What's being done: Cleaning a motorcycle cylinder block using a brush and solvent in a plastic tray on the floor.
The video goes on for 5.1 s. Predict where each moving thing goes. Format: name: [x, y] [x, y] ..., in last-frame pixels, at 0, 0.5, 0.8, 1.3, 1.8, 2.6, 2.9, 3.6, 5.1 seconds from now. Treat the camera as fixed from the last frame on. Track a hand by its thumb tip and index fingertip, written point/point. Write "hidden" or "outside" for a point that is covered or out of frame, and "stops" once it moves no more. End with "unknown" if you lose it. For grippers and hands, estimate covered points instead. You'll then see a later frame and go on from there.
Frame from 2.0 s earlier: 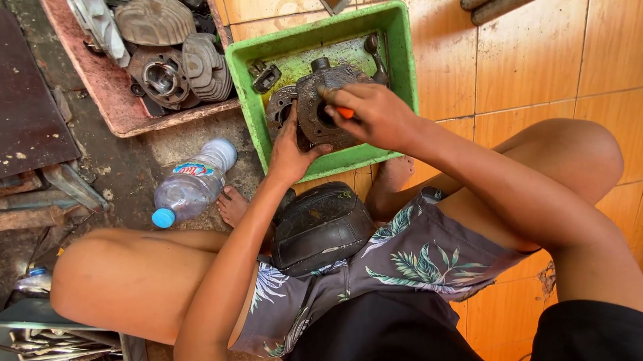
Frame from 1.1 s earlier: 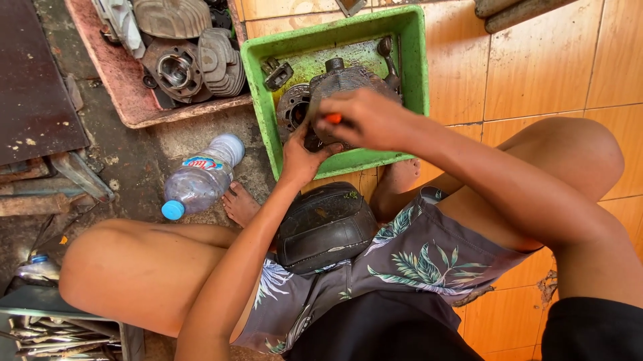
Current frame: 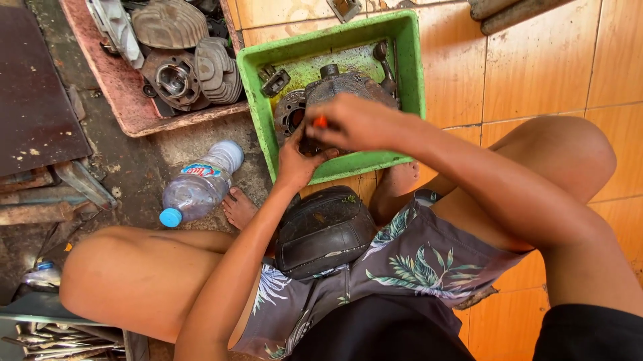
orange-handled paintbrush: [318, 125] [330, 103] [326, 108] [331, 93] [362, 62] [367, 82] [380, 92] [373, 87] [378, 112]
right hand: [315, 135]/[304, 130] [324, 107]/[316, 104] [317, 112]/[311, 112] [321, 102]/[326, 103] [353, 68]/[355, 65] [364, 97]/[353, 91] [370, 102]/[363, 94] [371, 95]/[361, 92] [379, 116]/[370, 109]

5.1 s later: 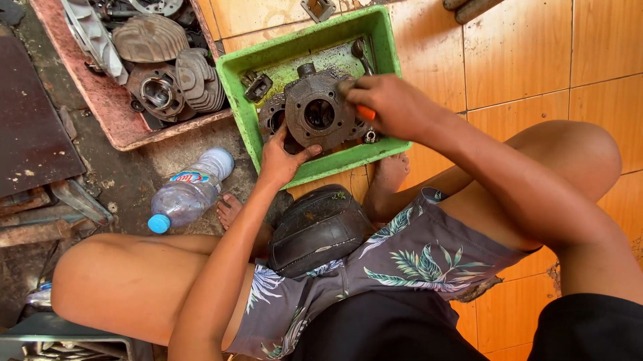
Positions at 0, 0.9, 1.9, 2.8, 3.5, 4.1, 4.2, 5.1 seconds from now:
orange-handled paintbrush: [360, 108] [352, 126] [344, 122] [318, 83] [320, 68] [324, 75] [328, 74] [341, 108]
left hand: [321, 151]/[293, 119] [319, 150]/[295, 119] [308, 139]/[294, 121] [297, 133]/[291, 120] [311, 147]/[295, 118] [311, 147]/[293, 119] [312, 148]/[292, 118] [305, 146]/[290, 117]
right hand: [361, 112]/[352, 105] [340, 140]/[339, 135] [338, 129]/[338, 125] [305, 95]/[307, 99] [302, 82]/[307, 86] [311, 87]/[315, 90] [315, 89]/[319, 90] [344, 114]/[334, 110]

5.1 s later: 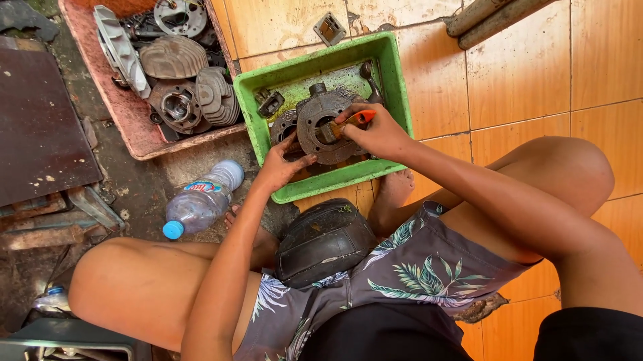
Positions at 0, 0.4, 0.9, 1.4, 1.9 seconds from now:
orange-handled paintbrush: [347, 123] [358, 117] [351, 116] [337, 122] [316, 108]
right hand: [349, 130]/[340, 126] [350, 119]/[353, 126] [348, 120]/[340, 124] [332, 135]/[333, 135] [305, 116]/[317, 119]

